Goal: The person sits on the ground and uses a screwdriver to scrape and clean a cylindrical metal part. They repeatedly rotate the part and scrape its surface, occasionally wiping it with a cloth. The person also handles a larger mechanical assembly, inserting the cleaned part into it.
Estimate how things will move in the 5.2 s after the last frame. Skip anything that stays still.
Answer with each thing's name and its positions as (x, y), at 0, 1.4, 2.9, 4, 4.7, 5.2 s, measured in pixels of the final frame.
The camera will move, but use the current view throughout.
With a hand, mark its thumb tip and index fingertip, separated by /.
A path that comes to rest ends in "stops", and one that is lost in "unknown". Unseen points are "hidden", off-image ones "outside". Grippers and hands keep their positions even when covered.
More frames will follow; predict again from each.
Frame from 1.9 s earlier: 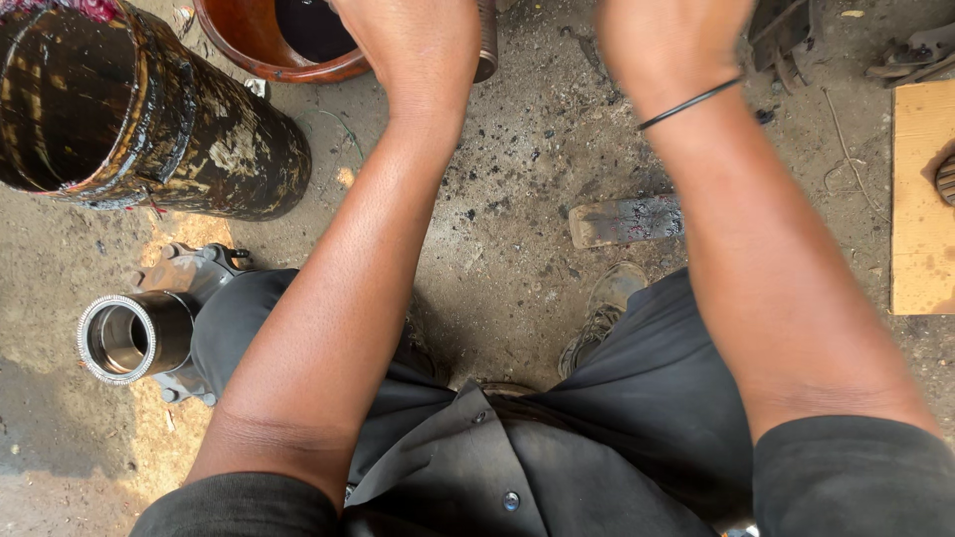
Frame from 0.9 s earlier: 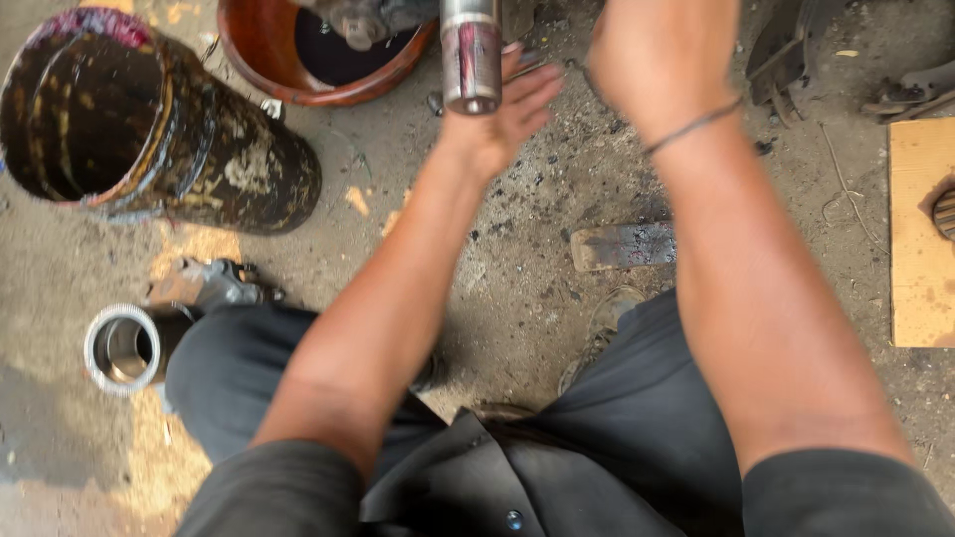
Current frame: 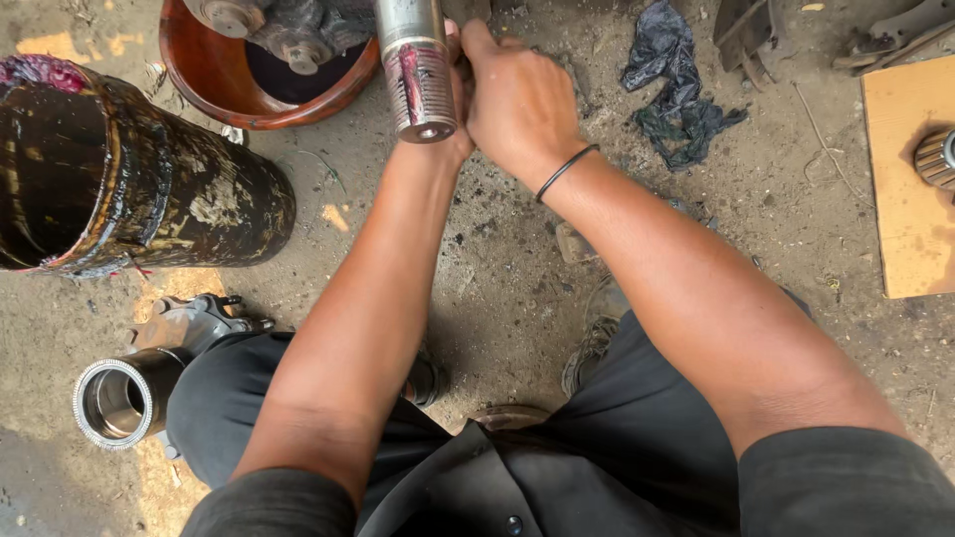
black-handled screwdriver: hidden hidden hidden hidden (588, 60) (525, 170)
left hand: (447, 32)/(468, 35) outside/(548, 9) outside/(561, 21) (462, 52)/(488, 49) outside/(594, 45) (472, 128)/(490, 124)
right hand: (478, 79)/(478, 49) (549, 49)/(552, 30) (556, 55)/(566, 47) (483, 108)/(501, 89) (597, 107)/(608, 71) (537, 200)/(533, 160)

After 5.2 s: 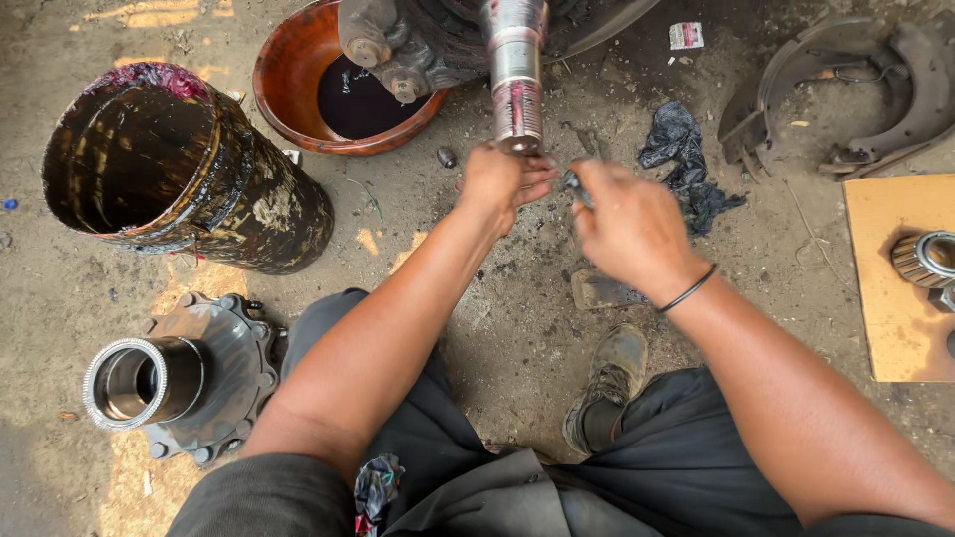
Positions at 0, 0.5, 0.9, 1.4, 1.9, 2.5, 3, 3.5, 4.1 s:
black-handled screwdriver: (573, 180) (507, 203) (615, 148) (669, 65) (619, 55) (613, 102) (580, 110) (572, 111) (585, 99)
left hand: (518, 145)/(533, 144) (463, 143)/(478, 154) (483, 162)/(471, 142) (503, 169)/(501, 153) (506, 159)/(491, 145) (516, 154)/(508, 140) (583, 80)/(583, 63) (547, 116)/(552, 122) (590, 105)/(592, 111)
right hand: (579, 208)/(581, 173) (525, 236)/(521, 195) (618, 167)/(619, 134) (667, 100)/(675, 45) (623, 117)/(637, 46) (607, 126)/(624, 81) (564, 129)/(565, 115) (555, 119)/(562, 118) (571, 111)/(566, 112)

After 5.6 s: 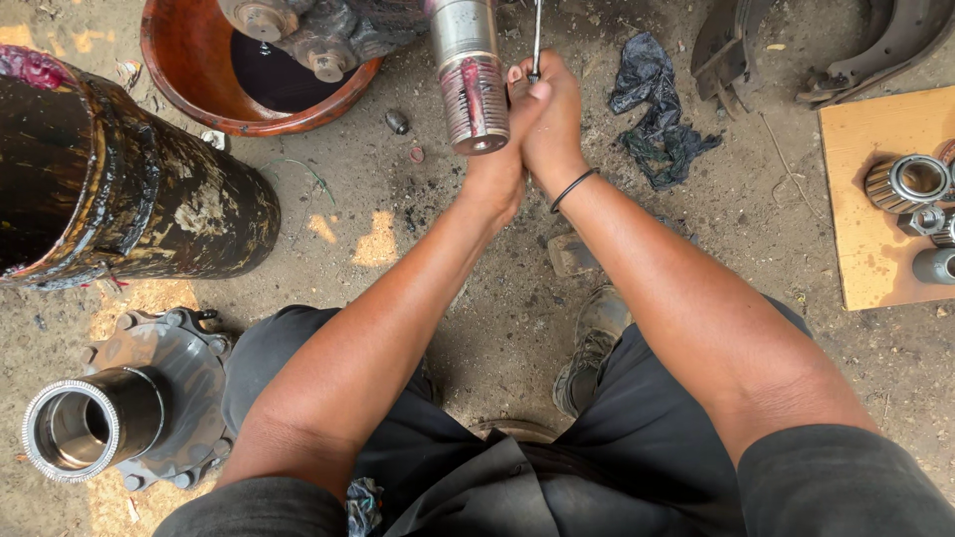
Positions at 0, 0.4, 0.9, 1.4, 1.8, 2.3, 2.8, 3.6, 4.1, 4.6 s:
black-handled screwdriver: (536, 73) (562, 57) (569, 61) (575, 51) (564, 78) (556, 87) (571, 90) (571, 90) (565, 53) (582, 85)
left hand: (543, 98)/(537, 81) (593, 87)/(584, 80) (550, 30)/(566, 38) (567, 35)/(580, 23) (583, 43)/(569, 58) (571, 59)/(559, 54) (573, 47)/(571, 34) (580, 45)/(583, 41) (580, 55)/(579, 18) (571, 50)/(584, 46)
right hand: (510, 71)/(513, 83) (541, 52)/(545, 75) (547, 58)/(547, 52) (561, 53)/(556, 46) (561, 35)/(550, 54) (555, 46)/(534, 68) (571, 24)/(549, 58) (575, 15)/(554, 56) (566, 30)/(561, 49) (578, 40)/(556, 61)

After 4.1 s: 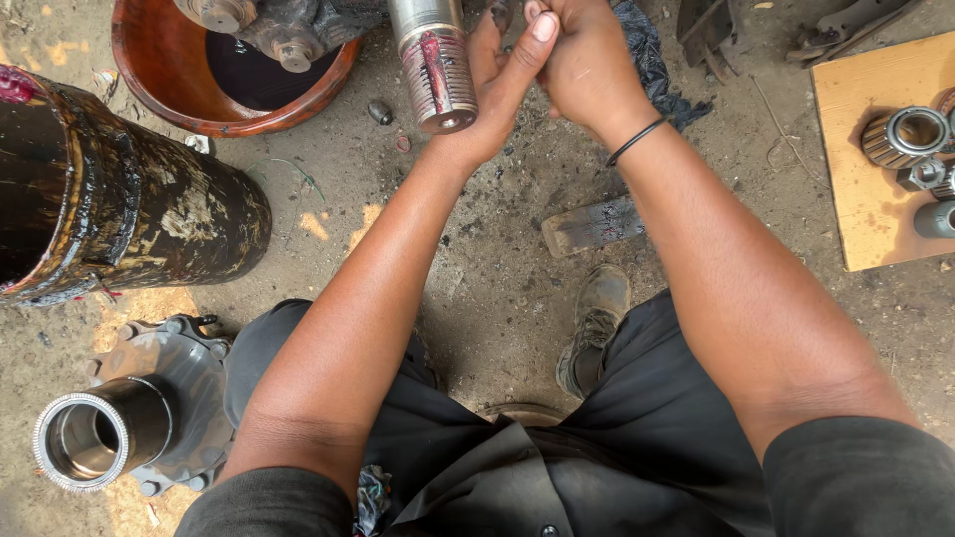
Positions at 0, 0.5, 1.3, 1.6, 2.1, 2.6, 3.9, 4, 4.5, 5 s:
black-handled screwdriver: (534, 30) (555, 63) (521, 99) (509, 111) (523, 87) (513, 38) (516, 44) (515, 40) (512, 56) (509, 45)
left hand: (544, 33)/outside (536, 27)/(555, 20) (480, 37)/(468, 29) (508, 37)/(514, 67) (522, 29)/(504, 87) (532, 44)/(525, 46) (525, 49)/(531, 27) (528, 53)/(533, 28) (519, 86)/(507, 56) (518, 65)/(518, 72)
right hand: (532, 4)/(529, 25) (547, 14)/(524, 39) (469, 98)/(460, 114) (511, 41)/(490, 56) (531, 28)/(506, 50) (507, 59)/(512, 68) (507, 57)/(502, 55) (508, 46)/(507, 46) (499, 59)/(503, 71) (501, 53)/(500, 69)

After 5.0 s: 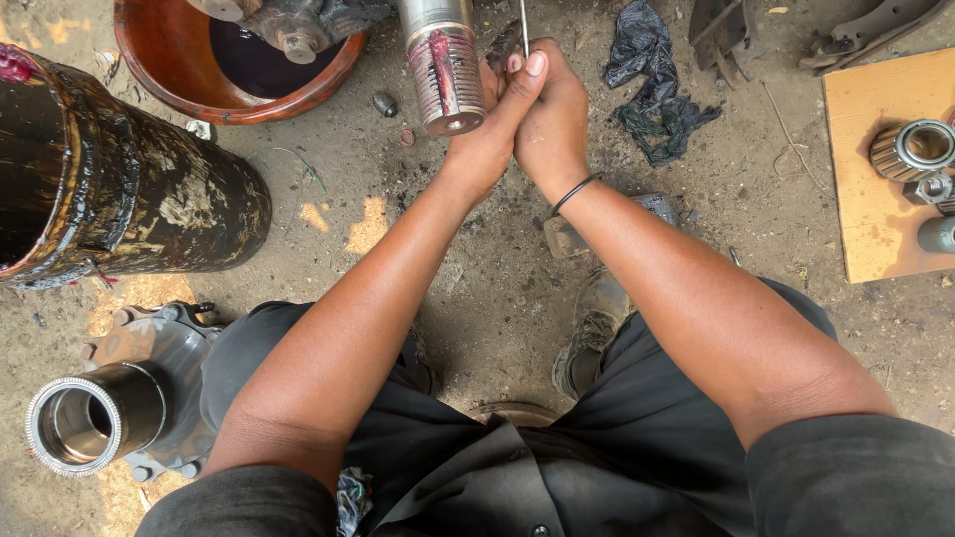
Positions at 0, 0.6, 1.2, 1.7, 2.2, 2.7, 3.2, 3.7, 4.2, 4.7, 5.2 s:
black-handled screwdriver: (527, 52) (534, 41) (534, 45) (536, 44) (538, 42) (533, 57) (543, 53) (538, 52) outside outside outside
left hand: (535, 71)/(533, 78) (538, 69)/(536, 58) (547, 66)/(541, 77) (531, 56)/(543, 91) (541, 62)/(557, 51) (543, 86)/(547, 79) (551, 78)/(550, 64) (568, 90)/(546, 87) (488, 64)/(485, 65) outside outside
right hand: (518, 60)/(517, 75) (523, 49)/(521, 71) (532, 47)/(526, 66) (522, 84)/(519, 100) (531, 61)/(534, 62) (524, 69)/(525, 70) (537, 66)/(538, 70) (532, 69)/(523, 87) (598, 4)/outside outside outside

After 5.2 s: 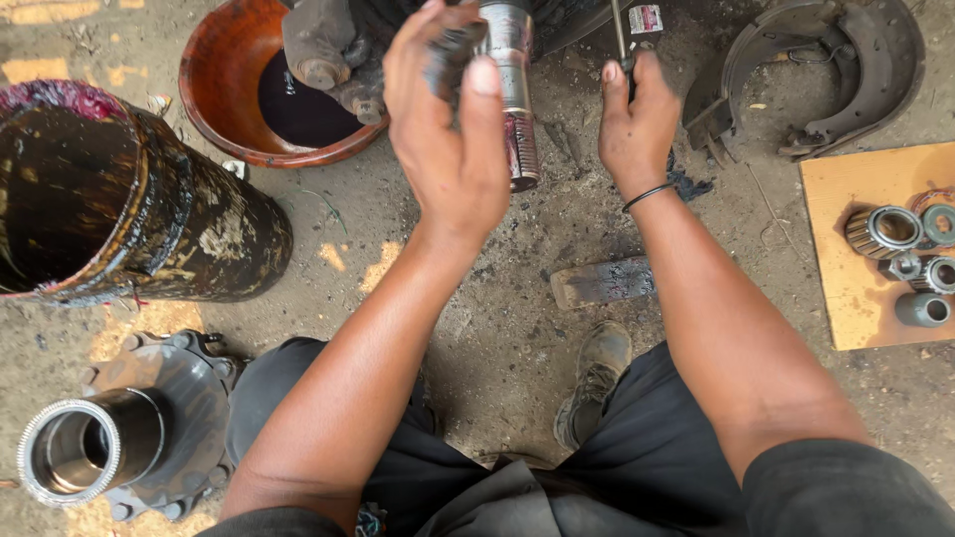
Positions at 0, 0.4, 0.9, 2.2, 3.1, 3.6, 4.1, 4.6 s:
black-handled screwdriver: (625, 63) (619, 61) (596, 32) (616, 60) (609, 37) (616, 57) (599, 37) (617, 78)
left hand: (487, 74)/(476, 32) (514, 92)/(499, 42) (517, 91)/(486, 29) (515, 87)/(491, 39) (517, 88)/(502, 40) (521, 85)/(503, 46) (528, 84)/(497, 35) (521, 87)/(494, 38)
right hand: (610, 53)/(622, 68) (599, 54)/(604, 77) (582, 52)/(569, 87) (592, 63)/(605, 89) (599, 41)/(595, 82) (601, 57)/(600, 98) (588, 27)/(578, 86) (615, 71)/(601, 106)

